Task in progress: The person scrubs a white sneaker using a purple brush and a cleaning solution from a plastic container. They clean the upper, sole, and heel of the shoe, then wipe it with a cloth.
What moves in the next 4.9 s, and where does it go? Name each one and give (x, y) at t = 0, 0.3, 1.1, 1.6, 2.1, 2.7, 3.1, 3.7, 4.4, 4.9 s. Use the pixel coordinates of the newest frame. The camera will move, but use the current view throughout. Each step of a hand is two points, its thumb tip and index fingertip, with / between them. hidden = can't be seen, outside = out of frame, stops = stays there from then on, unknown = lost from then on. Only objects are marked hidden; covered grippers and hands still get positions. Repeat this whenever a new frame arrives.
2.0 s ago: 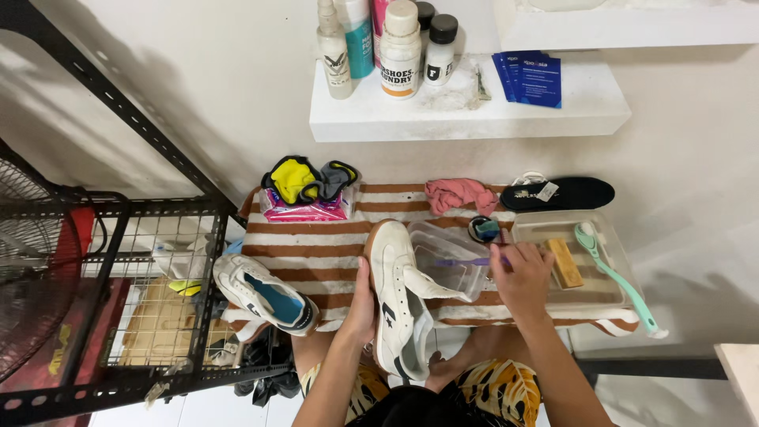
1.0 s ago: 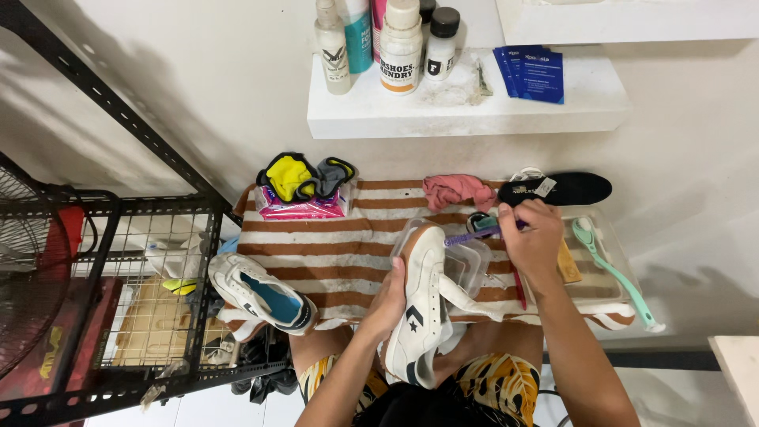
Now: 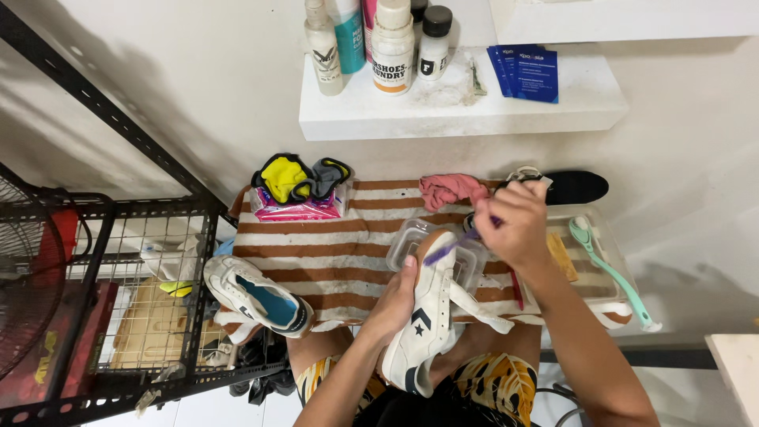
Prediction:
purple toothbrush: (454, 244) (454, 247) (459, 243) (455, 240) (456, 235) (435, 263) (450, 239) (443, 250) (467, 221) (472, 223)
left hand: (420, 254)/(430, 271) (417, 253)/(429, 271) (415, 249)/(411, 261) (424, 244)/(422, 264) (423, 246)/(421, 267) (421, 253)/(420, 270) (422, 248)/(422, 267) (413, 254)/(422, 279) (406, 264)/(442, 284) (396, 262)/(447, 280)
right hand: (481, 208)/(496, 232) (480, 211)/(490, 232) (483, 201)/(498, 224) (479, 199)/(497, 223) (478, 193)/(495, 219) (449, 222)/(467, 243) (475, 197)/(487, 219) (473, 217)/(478, 238) (506, 197)/(507, 228) (512, 204)/(514, 233)

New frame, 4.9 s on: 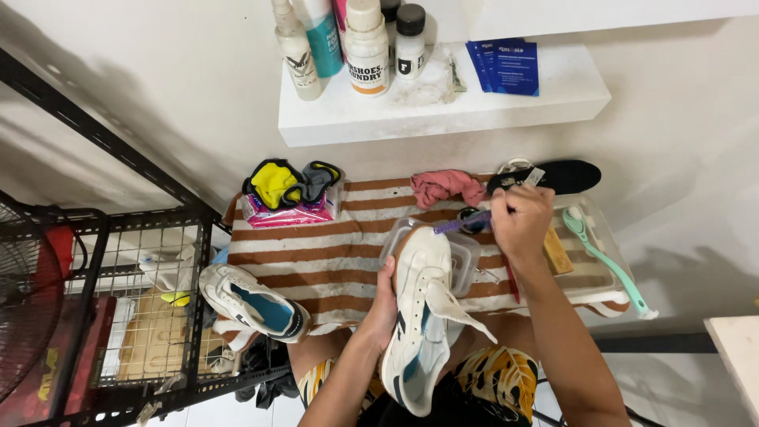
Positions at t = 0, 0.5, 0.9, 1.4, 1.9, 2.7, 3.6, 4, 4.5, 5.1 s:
purple toothbrush: (464, 222) (459, 237) (428, 285) (432, 278) (445, 238) (460, 221) (470, 222) (448, 265) (441, 261) (451, 234)
left hand: (388, 264)/(441, 280) (403, 263)/(432, 284) (420, 250)/(424, 270) (421, 252)/(422, 270) (415, 245)/(415, 264) (395, 262)/(424, 272) (397, 269)/(445, 291) (388, 267)/(437, 291) (384, 265)/(435, 284) (393, 258)/(430, 269)
right hand: (502, 200)/(506, 230) (490, 206)/(501, 235) (446, 241)/(464, 262) (445, 236)/(462, 255) (475, 204)/(484, 222) (496, 191)/(497, 218) (504, 199)/(497, 217) (475, 218)/(487, 246) (471, 217)/(482, 246) (487, 212)/(491, 236)

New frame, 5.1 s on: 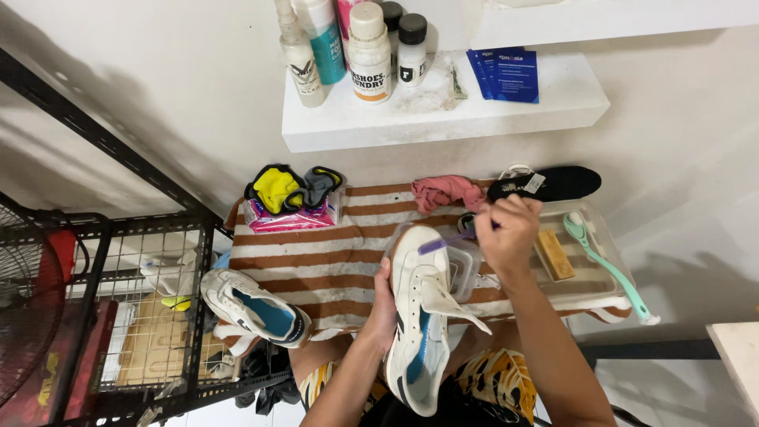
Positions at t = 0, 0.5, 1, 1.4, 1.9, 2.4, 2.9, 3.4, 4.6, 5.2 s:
white sneaker with black star logo: (419, 318) (419, 321) (418, 326) (416, 324) (415, 318) (405, 312) (400, 299) (426, 314) stops
purple toothbrush: (451, 238) (448, 238) (444, 246) (428, 277) (450, 246) (469, 212) (460, 249) (455, 240) (435, 252) (452, 230)
left hand: (393, 263)/(431, 273) (399, 261)/(431, 277) (403, 263)/(434, 288) (400, 255)/(430, 280) (392, 257)/(430, 276) (366, 269)/(417, 270) (350, 266)/(393, 249) (379, 258)/(431, 264) (394, 254)/(414, 267) (403, 253)/(433, 271)
right hand: (486, 216)/(491, 240) (483, 205)/(490, 233) (464, 209)/(476, 229) (446, 236)/(457, 255) (481, 217)/(490, 240) (507, 193)/(510, 225) (472, 235)/(485, 247) (484, 214)/(489, 242) (465, 223)/(473, 241) (487, 205)/(496, 228)

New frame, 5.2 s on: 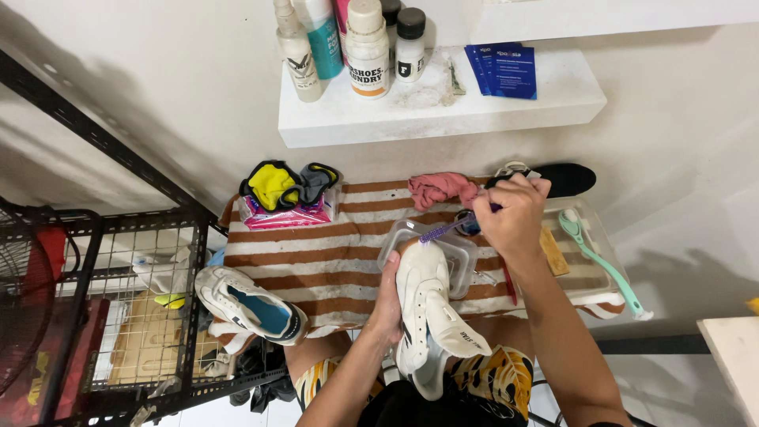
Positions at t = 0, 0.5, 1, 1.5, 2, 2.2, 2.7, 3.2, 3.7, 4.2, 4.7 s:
white sneaker with black star logo: (425, 316) (423, 315) (420, 314) (412, 318) (406, 320) (405, 322) (403, 322) (405, 321) (402, 321) (399, 322) (403, 317)
purple toothbrush: (449, 227) (446, 234) (459, 224) (458, 238) (457, 256) (458, 259) (449, 273) (443, 290) (435, 303) (437, 311) (428, 289)
left hand: (400, 249)/(430, 268) (403, 243)/(418, 263) (406, 244)/(439, 264) (393, 247)/(451, 285) (390, 252)/(447, 288) (388, 256)/(447, 291) (386, 254)/(446, 287) (381, 252)/(442, 282) (377, 252)/(438, 279) (377, 247)/(437, 271) (372, 249)/(435, 271)
right hand: (484, 201)/(493, 224) (480, 202)/(489, 221) (491, 193)/(502, 215) (482, 197)/(494, 221) (478, 213)/(486, 232) (476, 213)/(484, 231) (463, 229)/(475, 244) (450, 242)/(466, 255) (436, 256)/(457, 267) (445, 258)/(463, 269) (446, 245)/(460, 260)

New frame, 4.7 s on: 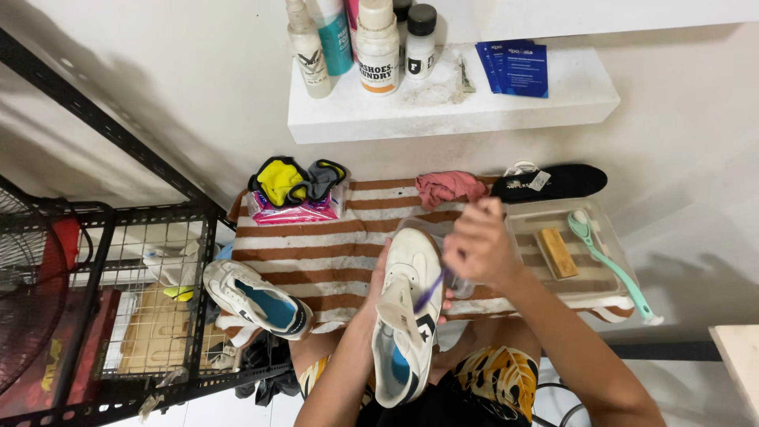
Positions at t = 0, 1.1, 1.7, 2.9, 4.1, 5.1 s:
white sneaker with black star logo: (407, 316) (419, 246) (399, 235) (395, 277) (408, 291) (415, 297)
purple toothbrush: (432, 288) (431, 291) (392, 321) (468, 235) (449, 232) (453, 232)
left hand: (377, 248)/(439, 271) (360, 270)/(364, 257) (426, 288)/(426, 250) (405, 294)/(402, 270) (418, 303)/(416, 286) (425, 308)/(427, 297)
right hand: (450, 245)/(465, 260) (451, 265)/(469, 283) (408, 300)/(420, 296) (492, 222)/(500, 240) (466, 200)/(481, 216) (464, 194)/(479, 212)

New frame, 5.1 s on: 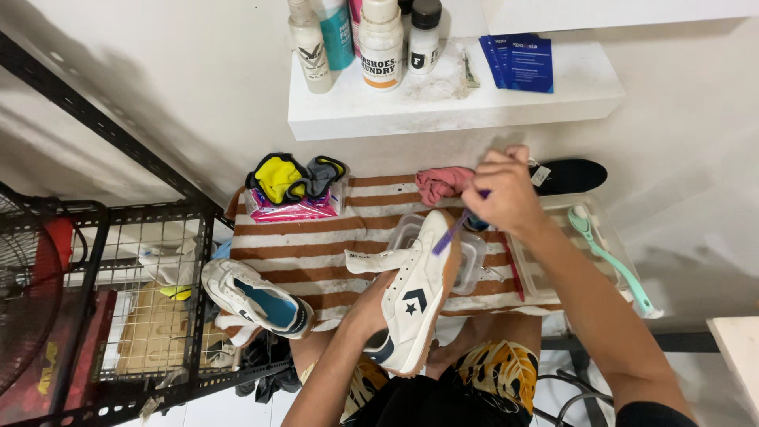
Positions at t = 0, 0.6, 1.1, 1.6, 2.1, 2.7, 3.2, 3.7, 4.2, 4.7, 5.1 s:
white sneaker with black star logo: (417, 293) (416, 288) (413, 287) (412, 287) (413, 285) (410, 285) (409, 274) stops
purple toothbrush: (457, 227) (446, 244) (444, 240) (458, 210) (458, 223) (437, 268) (428, 260) (423, 251) (434, 234) (428, 242) (412, 312)
left hand: (429, 304)/(429, 292) (424, 301)/(422, 293) (423, 297)/(421, 287) (420, 299)/(418, 291) (423, 300)/(417, 273) (428, 287)/(424, 282) (430, 281)/(430, 252) (433, 279)/(433, 248) (426, 278)/(430, 266) (432, 277)/(435, 267) (427, 275)/(426, 263)
right hand: (467, 189)/(483, 206) (453, 209)/(467, 221) (454, 201)/(468, 218) (472, 177)/(487, 193) (470, 179)/(491, 200) (449, 223)/(464, 237) (447, 220)/(460, 234) (437, 210)/(453, 223) (451, 196)/(467, 213) (444, 201)/(460, 222) (421, 260)/(441, 276)

